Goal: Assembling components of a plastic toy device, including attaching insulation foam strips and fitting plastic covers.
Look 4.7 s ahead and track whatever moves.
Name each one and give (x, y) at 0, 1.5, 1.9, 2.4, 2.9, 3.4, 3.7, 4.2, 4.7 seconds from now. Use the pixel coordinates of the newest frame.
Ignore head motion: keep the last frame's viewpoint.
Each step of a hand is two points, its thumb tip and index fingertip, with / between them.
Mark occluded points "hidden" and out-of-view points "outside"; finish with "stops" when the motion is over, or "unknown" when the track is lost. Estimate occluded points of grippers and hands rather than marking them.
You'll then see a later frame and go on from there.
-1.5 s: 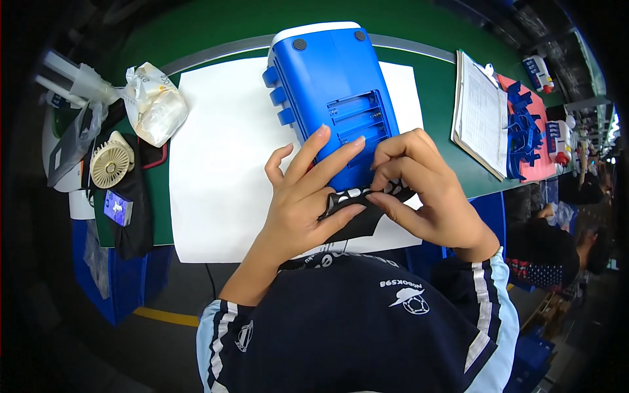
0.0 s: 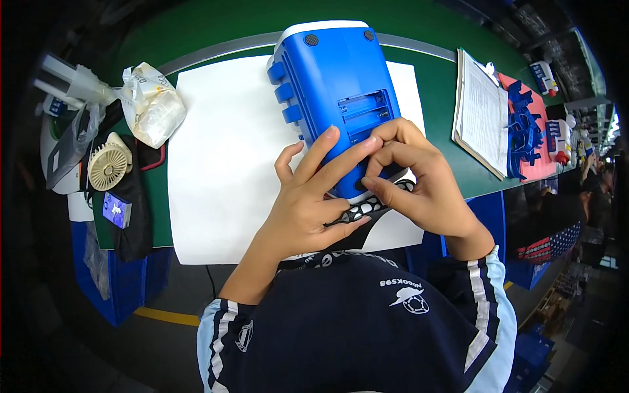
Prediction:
blue and white plastic toy train: (339, 103) (324, 120) (276, 127) (275, 100) outside outside outside stops
black sheet of die-cut foam pads: hidden (347, 237) (317, 244) (277, 225) (284, 198) (269, 200) (287, 154) (286, 143) (287, 150)
round black foam pad: (361, 185) (349, 187) (311, 191) hidden hidden hidden hidden hidden hidden
right hand: (373, 187)/(377, 178) (405, 152)/(377, 161) (363, 151)/(322, 164) (368, 112)/(327, 117) outside (332, 16)/(362, 2) (300, 70)/(277, 80) (281, 85)/(283, 81) (280, 86)/(279, 88)

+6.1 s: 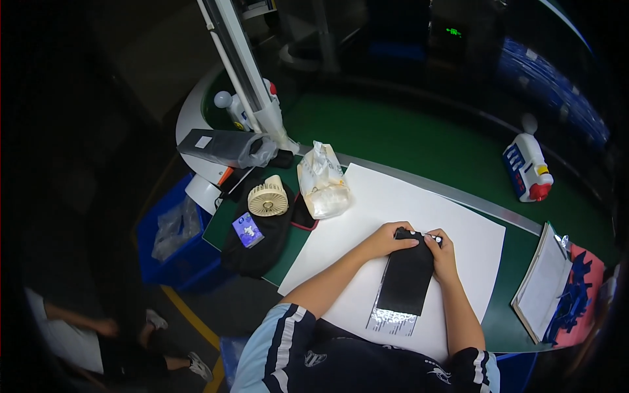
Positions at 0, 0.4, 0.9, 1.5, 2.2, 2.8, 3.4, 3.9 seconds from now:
left hand: (415, 244)/(412, 240) (415, 243)/(410, 240) (414, 242)/(410, 241) (410, 240)/(408, 239) (403, 235)/(400, 233) (394, 239)/(394, 230) (395, 246)/(397, 233) unknown
right hand: (426, 237)/(426, 238) (425, 236)/(424, 238) (424, 237)/(423, 238) (417, 245)/(420, 234) (413, 241)/(415, 231) stops

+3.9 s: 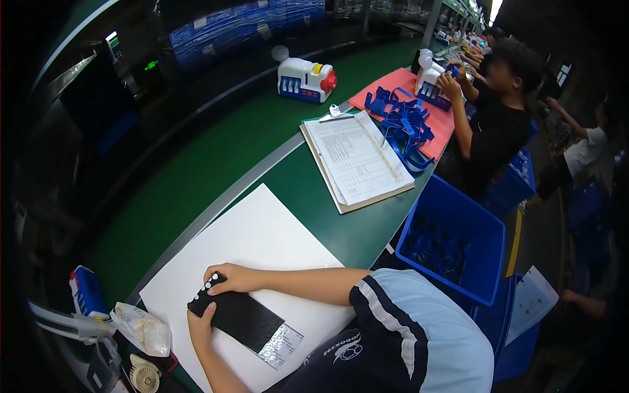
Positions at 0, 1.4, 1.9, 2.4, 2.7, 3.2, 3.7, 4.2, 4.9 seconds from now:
blue and white plastic toy train: (88, 293) (88, 293) (88, 293) (88, 293) (88, 293) (88, 293) (106, 269) (113, 259) (183, 286)
black sheet of die-cut foam pads: hidden (244, 318) (244, 317) (244, 318) (244, 316) (243, 309) (250, 312) (248, 310) (275, 342)

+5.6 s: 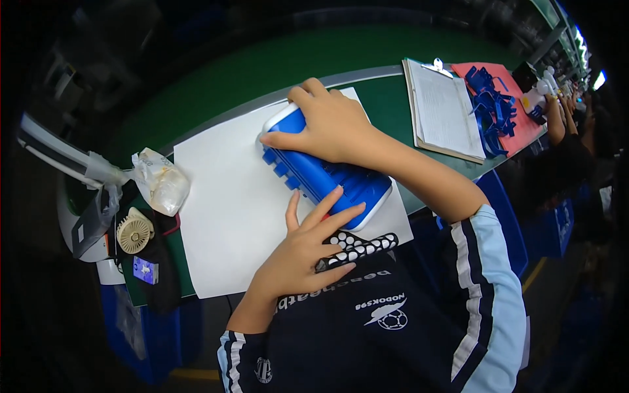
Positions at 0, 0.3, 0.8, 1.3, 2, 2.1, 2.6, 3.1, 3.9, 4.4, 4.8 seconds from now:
blue and white plastic toy train: (324, 167) (318, 155) (323, 161) stops
black sheet of die-cut foam pads: (356, 251) (353, 247) (341, 246) (352, 248) (353, 247) (354, 247) (354, 248) (355, 248) (354, 247) (348, 249) (344, 245)
left hand: (349, 269)/(344, 260) (351, 261)/(338, 255) (353, 255)/(355, 246) (353, 262)/(346, 256) (352, 260)/(335, 261) (353, 261)/(334, 260) unknown
right hand: (270, 145)/(298, 99) (314, 173)/(326, 116) (361, 252)/(361, 239) (393, 185)/(395, 183) (388, 181)/(386, 180) (388, 181)/(386, 181) (388, 180)/(388, 180) (388, 180)/(388, 180) (385, 181)/(386, 168) (368, 252)/(370, 227) (348, 266)/(344, 250)

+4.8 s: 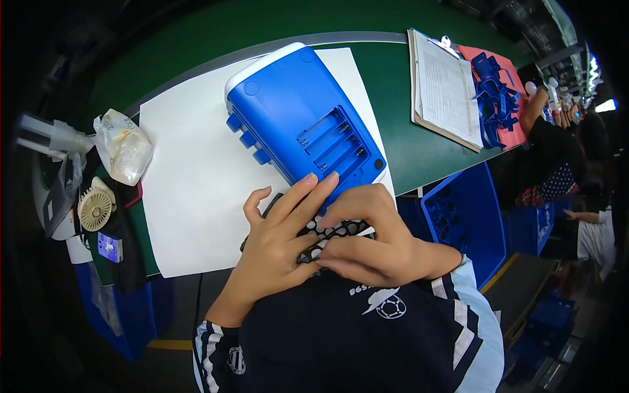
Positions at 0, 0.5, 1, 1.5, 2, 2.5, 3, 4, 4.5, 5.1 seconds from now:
black sheet of die-cut foam pads: (326, 236) (335, 237) (334, 237) (333, 238) (336, 234) (335, 233) (332, 235) (336, 226) stops
round black foam pad: hidden (353, 200) (344, 205) stops
round black foam pad: hidden hidden hidden hidden hidden hidden hidden (401, 129) (317, 59) (313, 57)
right hand: (330, 263)/(327, 248) (360, 207)/(365, 196) (353, 208)/(360, 201) (351, 208)/(358, 200) (370, 212)/(385, 194) (360, 234)/(376, 214) (370, 227)/(377, 220) (401, 132)/(411, 123) (321, 48)/(314, 51) (318, 49)/(311, 50)

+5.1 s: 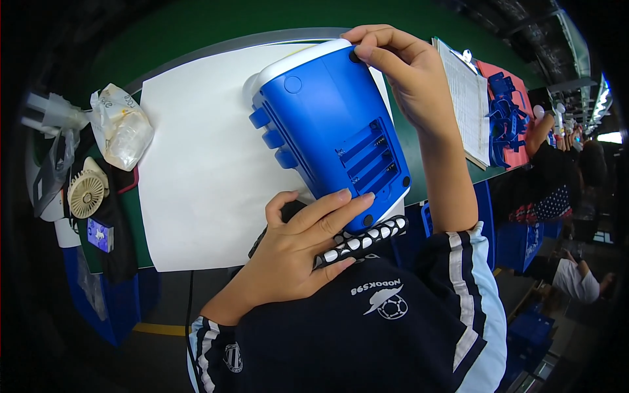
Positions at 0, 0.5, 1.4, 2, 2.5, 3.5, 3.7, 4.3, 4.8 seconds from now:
round black foam pad: hidden hidden hidden hidden (337, 97) (297, 80) stops
left hand: (352, 263)/(353, 221) (354, 264)/(348, 229) (348, 259)/(360, 203) (353, 261)/(359, 202) (354, 259)/(361, 201) (355, 260)/(364, 202) (358, 264)/(358, 209) unknown
right hand: (364, 50)/(353, 49) (363, 52)/(354, 51) (384, 166)/(398, 132) (381, 248)/(387, 235) (347, 96)/(352, 88) (304, 71)/(301, 67) (306, 69)/(302, 65) (304, 72)/(301, 67) (305, 75)/(304, 69)

